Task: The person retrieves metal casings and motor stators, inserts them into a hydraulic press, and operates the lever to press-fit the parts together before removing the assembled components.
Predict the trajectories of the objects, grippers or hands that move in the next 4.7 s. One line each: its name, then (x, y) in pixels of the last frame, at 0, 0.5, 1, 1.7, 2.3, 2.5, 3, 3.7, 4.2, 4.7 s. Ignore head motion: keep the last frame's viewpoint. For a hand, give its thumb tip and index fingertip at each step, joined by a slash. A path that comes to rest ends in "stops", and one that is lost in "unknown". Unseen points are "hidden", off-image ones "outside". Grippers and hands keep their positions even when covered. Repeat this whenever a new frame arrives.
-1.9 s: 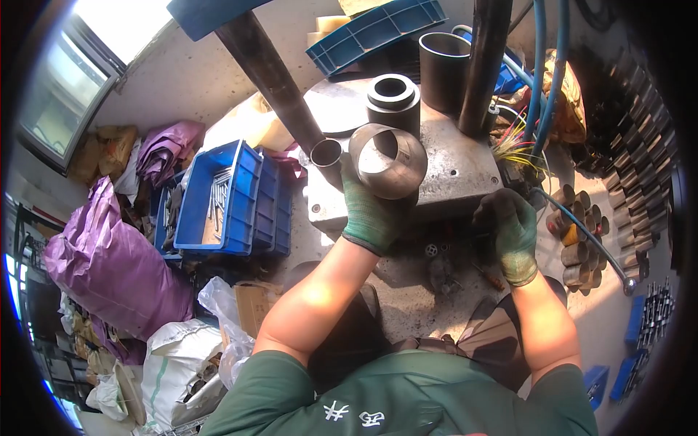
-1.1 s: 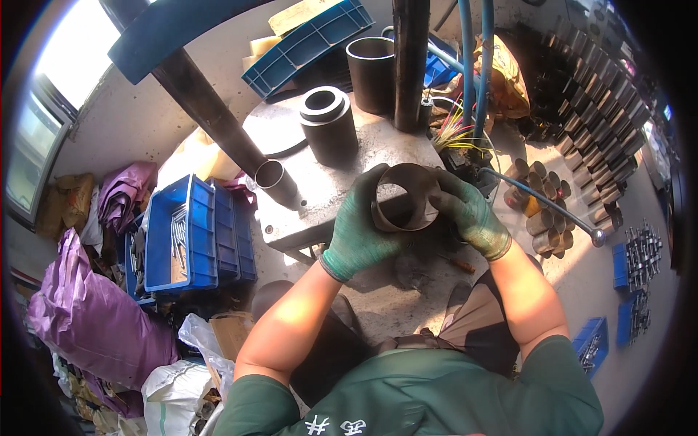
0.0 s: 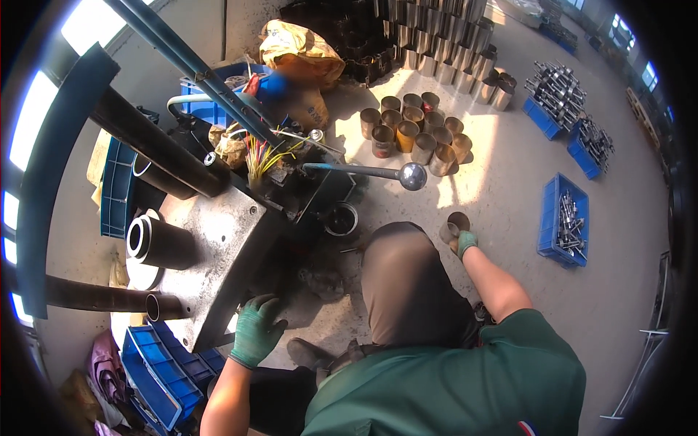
empty thin steel casing: (455, 228) (480, 184) (467, 165) hidden hidden hidden hidden hidden hidden hidden
wide thick-walled dark steel sleeve: (167, 244) (167, 244) (167, 244) (167, 244) (177, 228) (202, 219) (216, 225) (222, 223) (165, 235) (152, 245)
narrow thick-walled steel tube: (138, 237) (138, 237) (138, 237) (138, 237) (167, 213) (172, 226) (185, 255) (190, 290) (188, 309) (198, 281)
copper-wound motor stator: hidden hidden hidden hidden hidden (171, 253) (181, 259) (173, 317) (169, 333) (181, 308)
left hand: (281, 322)/(276, 302) (286, 328)/(282, 315) (284, 327)/(281, 314) (168, 289)/(165, 287) (171, 266)/(162, 263) (172, 258)/(162, 252) (187, 261)/(162, 254) (175, 313)/(161, 309) (172, 331)/(160, 324) (194, 306)/(168, 296)
right hand: (453, 232)/(451, 231) (458, 184)/(461, 188) (425, 186)/(424, 189) (178, 249)/(156, 235) (161, 245)/(147, 212) (192, 215)/(193, 183) (209, 211)/(201, 185) (213, 211)/(213, 209) (174, 243)/(159, 232) (202, 270)/(202, 272)

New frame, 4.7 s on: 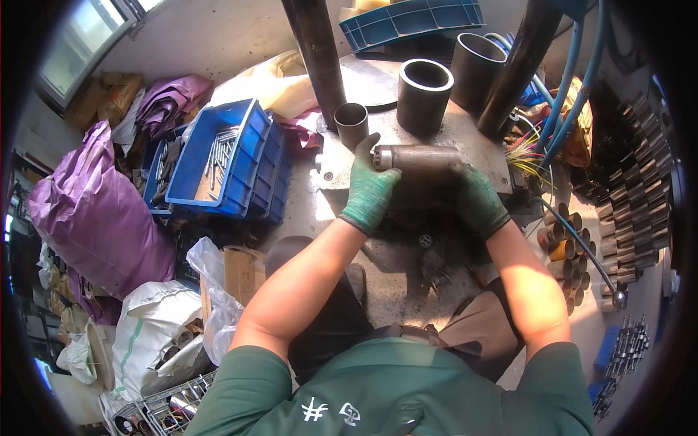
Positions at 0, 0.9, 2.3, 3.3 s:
narrow thick-walled steel tube: (425, 165) (473, 150) (480, 142) (480, 142)
copper-wound motor stator: (382, 158) (385, 160) (463, 192) (527, 363)
left hand: (396, 172)/(378, 137) (363, 137)/(369, 130) (427, 179)/(429, 158) (433, 207)/(427, 207)
right hand: (449, 166)/(435, 164) (492, 157)/(491, 148) (475, 206)/(460, 184) (531, 359)/(525, 366)

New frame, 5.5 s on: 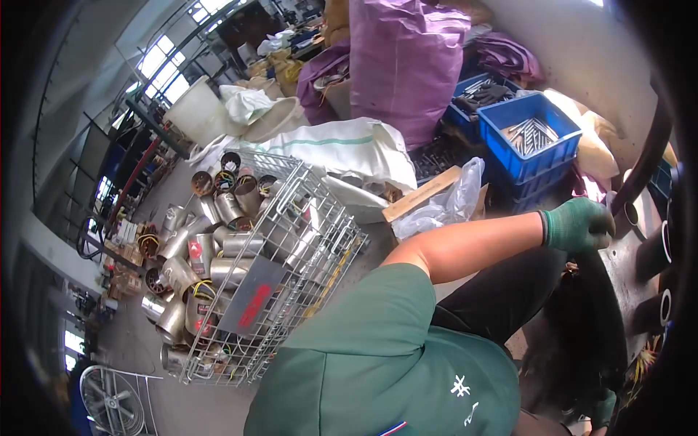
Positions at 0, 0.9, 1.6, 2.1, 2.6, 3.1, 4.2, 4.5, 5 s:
shiny steel casing with wired stator: hidden hidden hidden (231, 151) (478, 65) (633, 345) (631, 333) (647, 316) hidden
left hand: (599, 244)/(602, 233) (275, 202)/(272, 212) (270, 196)/(261, 193) (227, 125)/(219, 131) (441, 33)/(453, 48) (629, 314)/(626, 333) (627, 334)/(631, 318) (642, 311)/(649, 287) (641, 313)/(642, 300)
right hand: (587, 381)/(588, 372) (588, 362)/(584, 354) (588, 374)/(588, 361) (582, 365)/(580, 360) (600, 352)/(619, 324) (617, 343)/(636, 335) unknown

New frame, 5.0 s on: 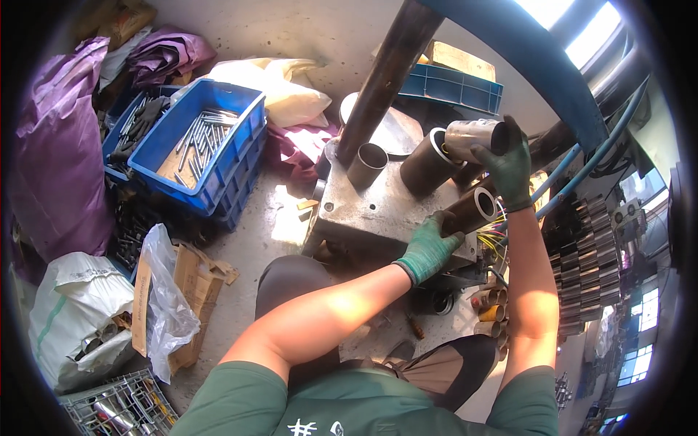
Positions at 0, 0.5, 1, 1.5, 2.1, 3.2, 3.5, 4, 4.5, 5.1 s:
narrow thick-walled steel tube: (470, 211) (470, 211) (470, 211) (470, 211) (473, 211) (540, 108) (543, 119) (539, 119) (548, 136) (548, 136)
shiny steel casing with wired stator: (476, 140) (461, 131) (465, 135) stops
small thin-walled steel tube: (366, 166) (366, 166) (366, 166) (366, 166) (366, 166) (366, 166) (366, 166) (366, 166) (354, 159) (461, 97)
press lever with ball knob: (533, 315) (533, 315) (533, 315) (524, 304) (552, 272) (549, 274) (551, 276) (537, 300) (530, 300) (531, 304)
left hand: (458, 233)/(447, 217) (467, 261)/(461, 239) (468, 263)/(461, 243) (458, 266)/(454, 243) (469, 225)/(453, 180) (501, 83)/(494, 69) (504, 94)/(482, 65) (493, 93)/(464, 63) (373, 169)/(334, 150) (462, 112)/(446, 76)
right hand: (475, 147)/(504, 115) (463, 108)/(471, 92) (489, 139)/(505, 113) (544, 331)/(548, 322) (592, 226)/(596, 222) (584, 232)/(588, 228) (584, 236)/(584, 237) (559, 303)/(562, 297) (548, 320)/(549, 308) (546, 325)/(546, 316)

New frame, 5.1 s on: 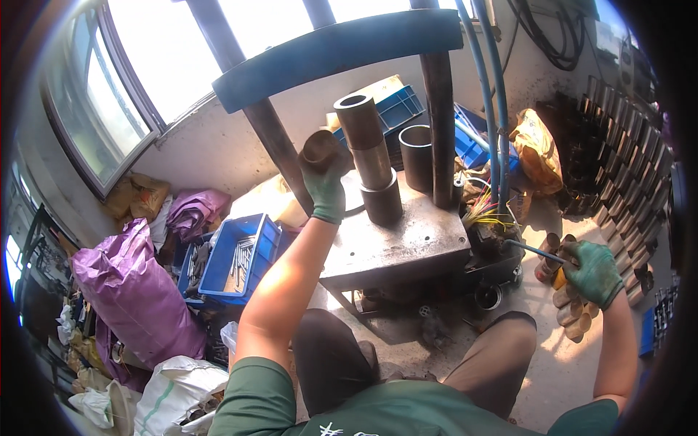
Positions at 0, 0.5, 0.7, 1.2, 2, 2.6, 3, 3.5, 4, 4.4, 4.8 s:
small thin-walled steel tube: (325, 154) (342, 84) (341, 84) (345, 88) (342, 97) (348, 95) (349, 98) (351, 104) (354, 112) (356, 118) (357, 123)
press lever with ball knob: (540, 252) (532, 252) (531, 263) (529, 276) (525, 241) (531, 270) (529, 277) stops
left hand: (339, 158)/(316, 145) (361, 88)/(331, 87) (362, 92)/(330, 90) (364, 93)/(332, 93) (362, 102)/(331, 100) (367, 102)/(338, 99) (367, 103)/(339, 102) (371, 111)/(341, 108) (370, 115)/(344, 114) (373, 122)/(346, 119) (376, 128)/(347, 123)
right hand: (569, 264)/(568, 252) (563, 285)/(556, 269) (551, 309)/(548, 297) (543, 328)/(548, 331) (561, 221)/(556, 205) (547, 325)/(551, 318) (539, 332)/(547, 335) stops

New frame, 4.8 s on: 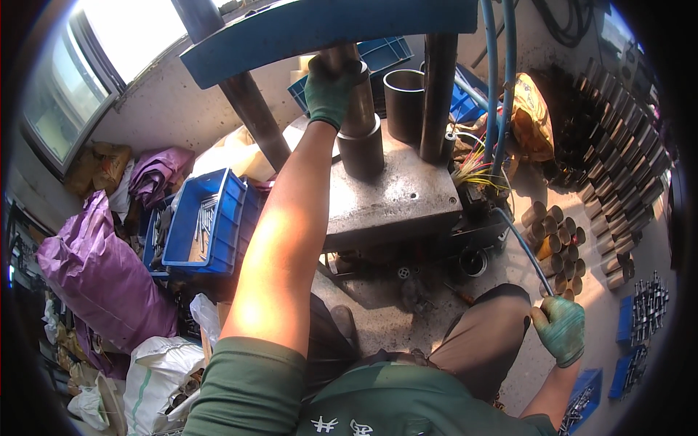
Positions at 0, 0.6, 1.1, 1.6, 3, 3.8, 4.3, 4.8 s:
small thin-walled steel tube: (340, 60) (342, 69) (342, 72) (342, 68) (342, 81) stops
press lever with ball knob: (526, 250) (526, 249) (540, 197) (531, 242) stops
left hand: (363, 67)/(327, 62) (363, 74)/(328, 66) (365, 74)/(332, 64) (359, 73)/(332, 66) (366, 75)/(343, 65) (369, 76)/(349, 69) (370, 75)/(356, 76) (369, 73)/(359, 74)
right hand: (536, 311)/(546, 316) (537, 309)/(547, 314) (582, 147)/(580, 134) (552, 304)/(550, 296) (547, 302)/(544, 295) stops

